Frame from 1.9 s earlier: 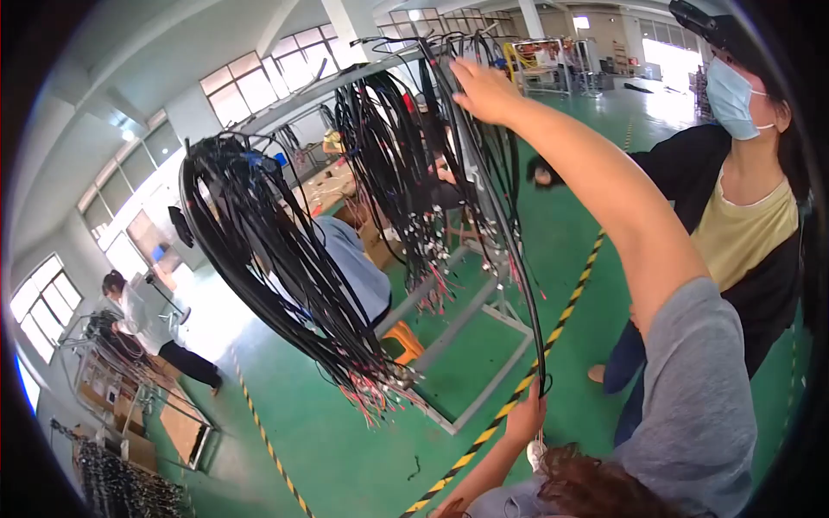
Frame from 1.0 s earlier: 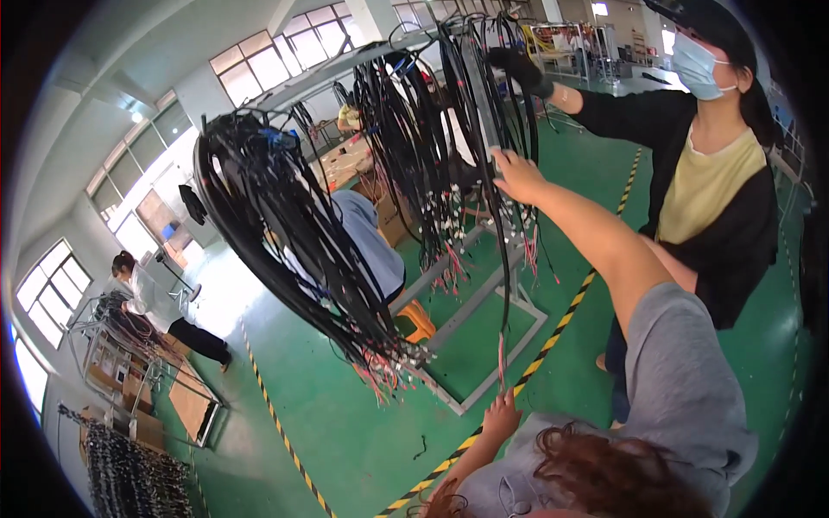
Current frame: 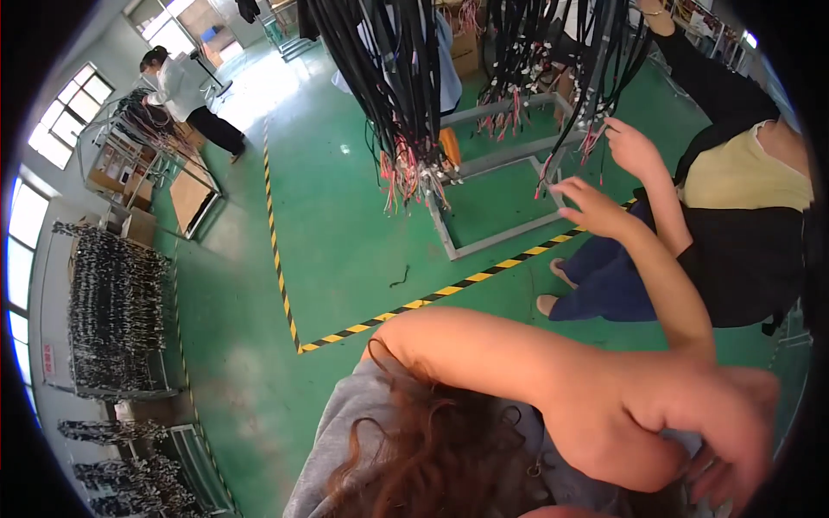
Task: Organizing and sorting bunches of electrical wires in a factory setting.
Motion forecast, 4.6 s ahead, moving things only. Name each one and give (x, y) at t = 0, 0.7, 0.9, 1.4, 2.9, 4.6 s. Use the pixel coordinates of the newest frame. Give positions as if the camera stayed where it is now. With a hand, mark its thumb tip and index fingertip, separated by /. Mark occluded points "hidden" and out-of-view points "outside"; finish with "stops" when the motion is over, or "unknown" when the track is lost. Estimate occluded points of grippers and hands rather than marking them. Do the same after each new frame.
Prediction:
bunch of black cables with colored wire ends: hidden (399, 122) (415, 168) (372, 227) (390, 229) (353, 245)
left hand: (683, 416)/(702, 456) (393, 154)/(396, 140) (404, 199)/(412, 192) (367, 233)/(379, 239) (391, 269)/(391, 248) (366, 250)/(374, 265)
right hand: (565, 211)/(555, 187) (386, 119)/(393, 125) (401, 187)/(407, 185) (373, 243)/(382, 240) (367, 234)/(379, 250) (350, 305)/(342, 305)

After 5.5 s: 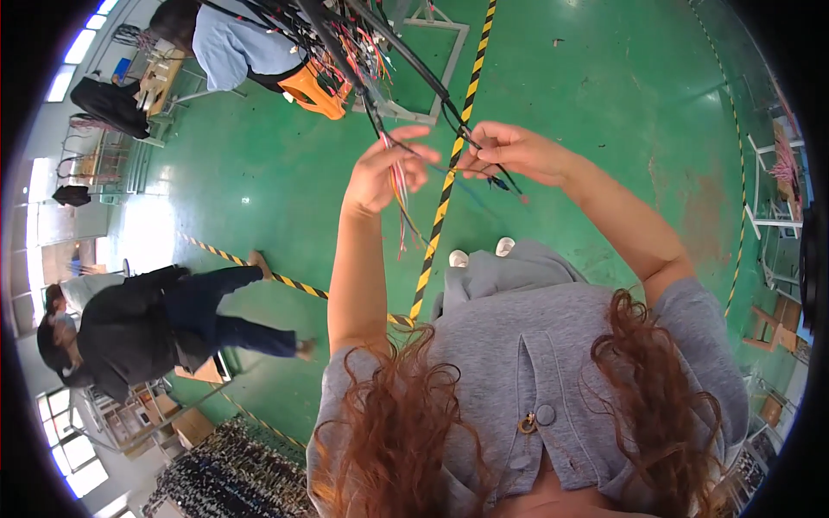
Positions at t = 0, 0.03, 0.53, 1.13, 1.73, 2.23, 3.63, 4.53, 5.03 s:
bunch of black cables with colored wire ends: (395, 110) (397, 106) (351, 119) (434, 79) (411, 45) (420, 57) (386, 78) (364, 87) (369, 84)
left hand: (400, 146)/(425, 134) (396, 149)/(421, 139) (381, 186)/(404, 188) (470, 92)/(469, 83) (449, 62)/(405, 14) (442, 78)/(384, 11) (377, 75)/(384, 75) (376, 93)/(378, 95) (370, 86)/(376, 90)
right hand: (479, 145)/(480, 149) (475, 142)/(477, 147) (410, 135)/(394, 147) (480, 151)/(475, 165) (494, 141)/(507, 150) (454, 92)/(446, 76) (526, 170)/(530, 191) (535, 202)/(539, 208) (535, 200)/(535, 224)

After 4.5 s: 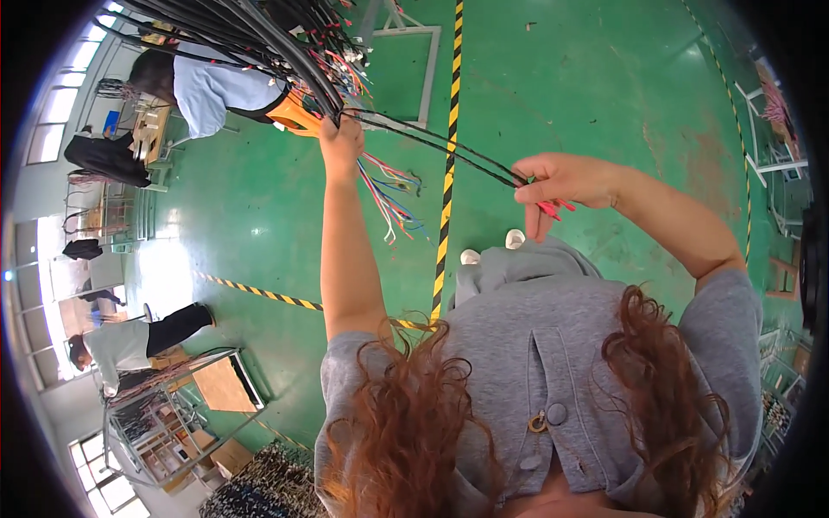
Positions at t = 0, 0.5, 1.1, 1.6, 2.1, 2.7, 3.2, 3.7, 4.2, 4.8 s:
bunch of black cables with colored wire ends: (334, 114) (338, 111) (346, 111) (346, 108) (347, 109) (344, 110) (369, 92) (373, 88) (384, 102) (373, 91)
left hand: (352, 116)/(353, 118) (344, 110)/(351, 113) (343, 101)/(357, 112) (344, 100)/(360, 105) (342, 104)/(357, 108) (322, 95)/(351, 113) (376, 69)/(373, 90) (380, 69)/(373, 90) (393, 90)/(388, 101) (367, 77)/(371, 99)
right hand: (521, 197)/(527, 202) (520, 196)/(525, 219) (537, 224)/(544, 235) (553, 206)/(533, 199) (556, 190)/(533, 204) (539, 216)/(545, 217) (554, 236)/(560, 236) (567, 232)/(574, 235) (572, 205)/(562, 202) (587, 200)/(561, 168)

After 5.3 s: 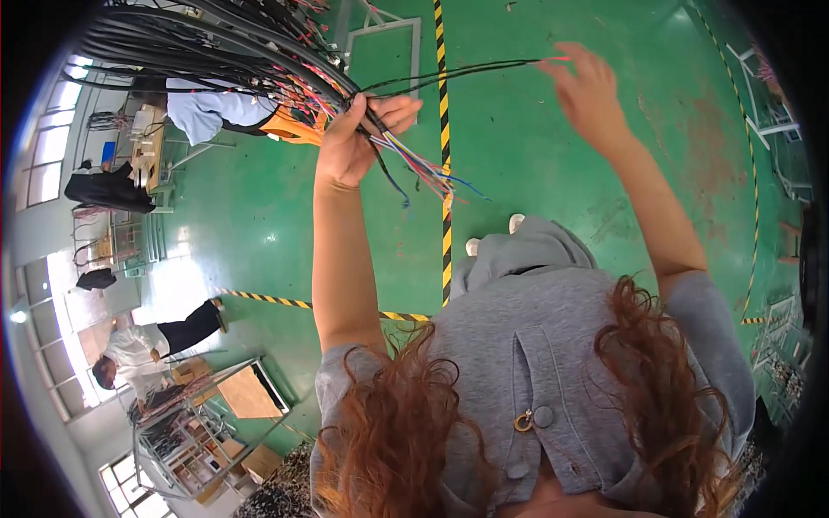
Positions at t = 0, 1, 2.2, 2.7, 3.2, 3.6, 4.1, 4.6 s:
bunch of black cables with colored wire ends: (360, 110) (362, 114) (378, 93) (380, 96) (366, 109) (352, 112) (368, 117) (375, 112)
left hand: (358, 95)/(380, 108) (383, 107)/(387, 116) (392, 94)/(402, 104) (389, 97)/(396, 105) (371, 108)/(377, 111) (353, 117)/(357, 116) (376, 110)/(386, 108) (386, 102)/(400, 105)
right hand: (546, 98)/(535, 90) (462, 167)/(462, 184) (513, 179)/(494, 190) (508, 175)/(491, 186) (507, 166)/(495, 178) (532, 170)/(531, 183) (521, 131)/(516, 114) (446, 161)/(456, 176)

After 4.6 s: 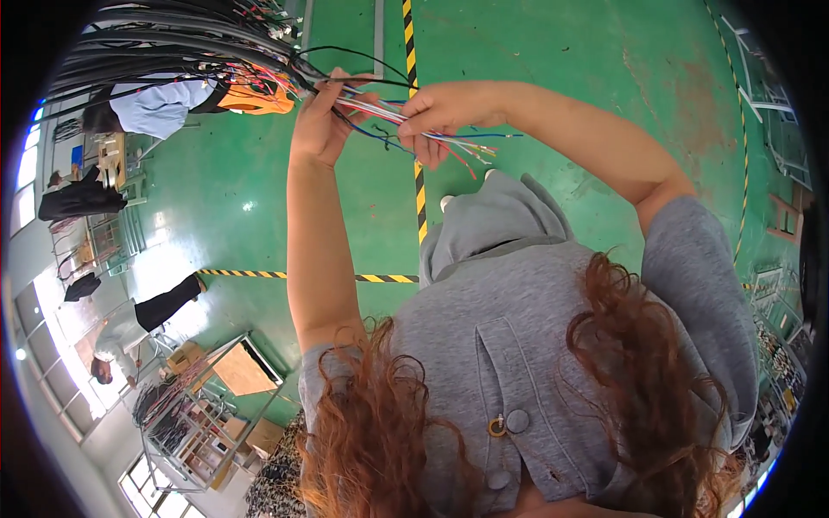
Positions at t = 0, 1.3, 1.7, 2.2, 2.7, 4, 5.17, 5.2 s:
bunch of black cables with colored wire ends: (317, 88) (313, 86) (300, 94) (306, 86) (239, 42) (144, 66) hidden hidden
left hand: (331, 74)/(347, 75) (325, 76)/(341, 73) (303, 87)/(319, 80) (319, 81)/(331, 77) (226, 33)/(261, 15) (146, 54)/(160, 46) unknown
right hand: (401, 135)/(414, 149) (434, 148)/(436, 162) (483, 160)/(481, 173) (494, 158)/(496, 170) (532, 170)/(531, 204) (477, 152)/(474, 150) unknown

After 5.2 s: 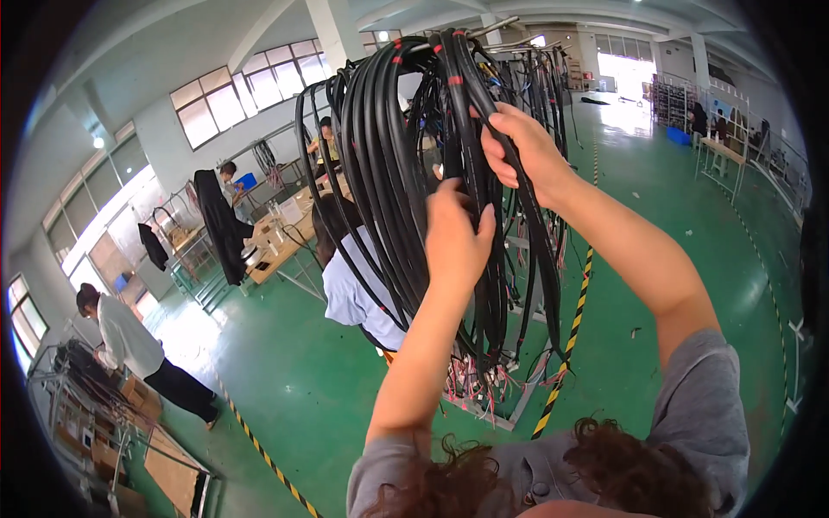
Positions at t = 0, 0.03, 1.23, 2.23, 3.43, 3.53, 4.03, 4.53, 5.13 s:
bunch of black cables with colored wire ends: (499, 168) (497, 173) (467, 441) (513, 416) (526, 369) (514, 368) (500, 356) (495, 353) (479, 354)
left hand: (476, 216)/(446, 195) (468, 205)/(440, 184) (486, 451)/(493, 445) (507, 440)/(526, 441) (526, 363)/(537, 371) (513, 361)/(524, 367) (482, 347)/(494, 352) (471, 342)/(484, 348) (455, 345)/(469, 351)
right hand: (493, 119)/(469, 120) (493, 119)/(470, 120) (512, 456)/(508, 452) (538, 452)/(539, 454) (561, 386)/(565, 384) (575, 396)/(581, 403) (600, 433)/(605, 445) (603, 436)/(598, 453) (604, 441)/(587, 451)

